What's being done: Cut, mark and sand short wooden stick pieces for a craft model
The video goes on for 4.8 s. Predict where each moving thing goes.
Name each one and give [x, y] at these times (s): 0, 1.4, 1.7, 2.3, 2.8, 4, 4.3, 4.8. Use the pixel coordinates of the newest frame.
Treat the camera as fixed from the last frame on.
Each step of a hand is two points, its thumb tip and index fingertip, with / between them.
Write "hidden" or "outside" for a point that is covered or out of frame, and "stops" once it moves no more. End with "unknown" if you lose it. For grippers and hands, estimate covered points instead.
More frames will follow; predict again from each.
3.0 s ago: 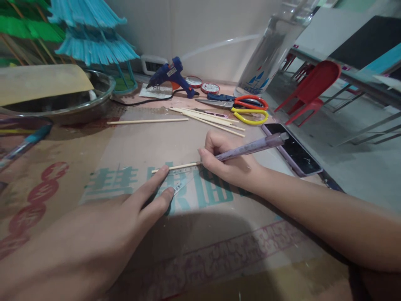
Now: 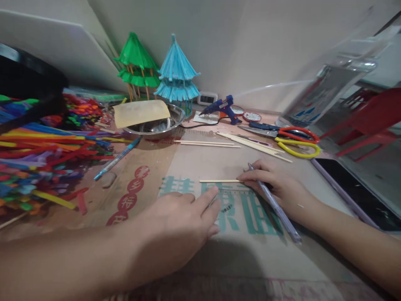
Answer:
purple pen: [273, 203] [351, 197] [379, 175] [267, 193] [267, 199] [264, 202] stops
thin wooden stick: [235, 181] [325, 154] [257, 184] [239, 171] [240, 184] [234, 185] stops
left hand: [216, 228]/[217, 204] [208, 218]/[215, 203] [209, 218]/[216, 202] [211, 219]/[216, 201] [194, 220]/[213, 199] [199, 223]/[214, 206] stops
right hand: [248, 180]/[238, 181] [265, 169]/[267, 166] [298, 140]/[287, 149] [246, 176]/[238, 178] [247, 183]/[238, 187] [241, 185]/[231, 186] stops

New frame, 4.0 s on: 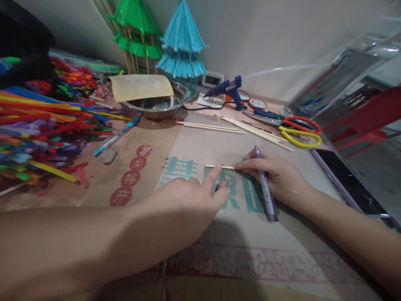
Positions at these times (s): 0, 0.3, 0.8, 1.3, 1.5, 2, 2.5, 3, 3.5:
purple pen: [265, 185] [265, 185] [265, 184] [265, 185] [265, 184] [266, 185] [313, 164] [318, 164] [308, 160]
left hand: [201, 202]/[214, 188] [200, 202]/[215, 188] [200, 202]/[214, 188] [197, 201]/[214, 188] [198, 201]/[214, 188] [186, 203]/[211, 188] [189, 197]/[214, 184] [197, 205]/[214, 190] [187, 204]/[211, 189]
right hand: [244, 169]/[233, 170] [244, 169]/[233, 170] [243, 169]/[233, 170] [243, 170]/[232, 170] [244, 169]/[232, 170] [246, 169]/[238, 171] [258, 154]/[261, 164] [256, 152]/[261, 167] [256, 155]/[266, 168]

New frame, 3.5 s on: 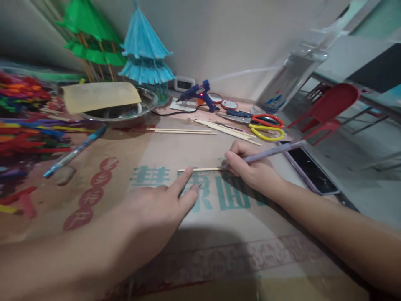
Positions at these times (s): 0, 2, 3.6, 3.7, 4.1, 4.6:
purple pen: [266, 154] [265, 162] [265, 159] [264, 160] [265, 155] [281, 199]
thin wooden stick: [213, 169] hidden hidden hidden [211, 169] [188, 123]
right hand: [224, 154]/[235, 165] [220, 160]/[231, 168] [222, 159]/[233, 167] [221, 159]/[233, 167] [225, 154]/[231, 163] [235, 176]/[232, 183]

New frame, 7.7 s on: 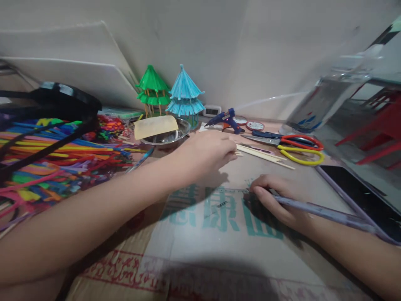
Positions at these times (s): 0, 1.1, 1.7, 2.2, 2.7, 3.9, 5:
purple pen: [316, 210] [306, 208] [288, 171] [329, 150] [346, 144] [363, 143] [301, 163]
thin wooden stick: [237, 153] [219, 152] [220, 153] hidden hidden hidden hidden
bunch of wooden sticks: [261, 155] [261, 155] [261, 155] [261, 155] hidden [269, 160] [263, 140]
left hand: [233, 152]/[230, 154] [206, 148]/[204, 149] [206, 150]/[207, 149] [249, 156]/[247, 152] unknown
right hand: [253, 188]/[252, 196] [254, 188]/[249, 195] [276, 163]/[280, 154] [303, 133]/[297, 138] [320, 121]/[311, 132] [334, 119]/[321, 129] [287, 150]/[275, 144]

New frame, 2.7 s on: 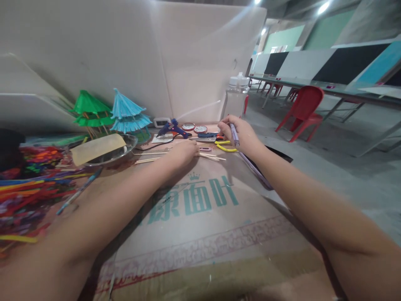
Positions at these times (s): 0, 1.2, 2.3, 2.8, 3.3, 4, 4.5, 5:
purple pen: [234, 134] [238, 132] [225, 151] [220, 158] [221, 155] [203, 178] [203, 183] [200, 186]
thin wooden stick: hidden hidden hidden hidden [198, 149] [180, 176] [185, 180] [183, 182]
bunch of wooden sticks: hidden [207, 154] [196, 140] [190, 152] [192, 153] [209, 152] stops
right hand: [215, 122]/[220, 129] [217, 120]/[221, 126] [213, 144]/[208, 141] [212, 155]/[210, 149] [215, 148]/[211, 149] [195, 173]/[193, 175] [189, 177]/[187, 182] [188, 180]/[183, 184]

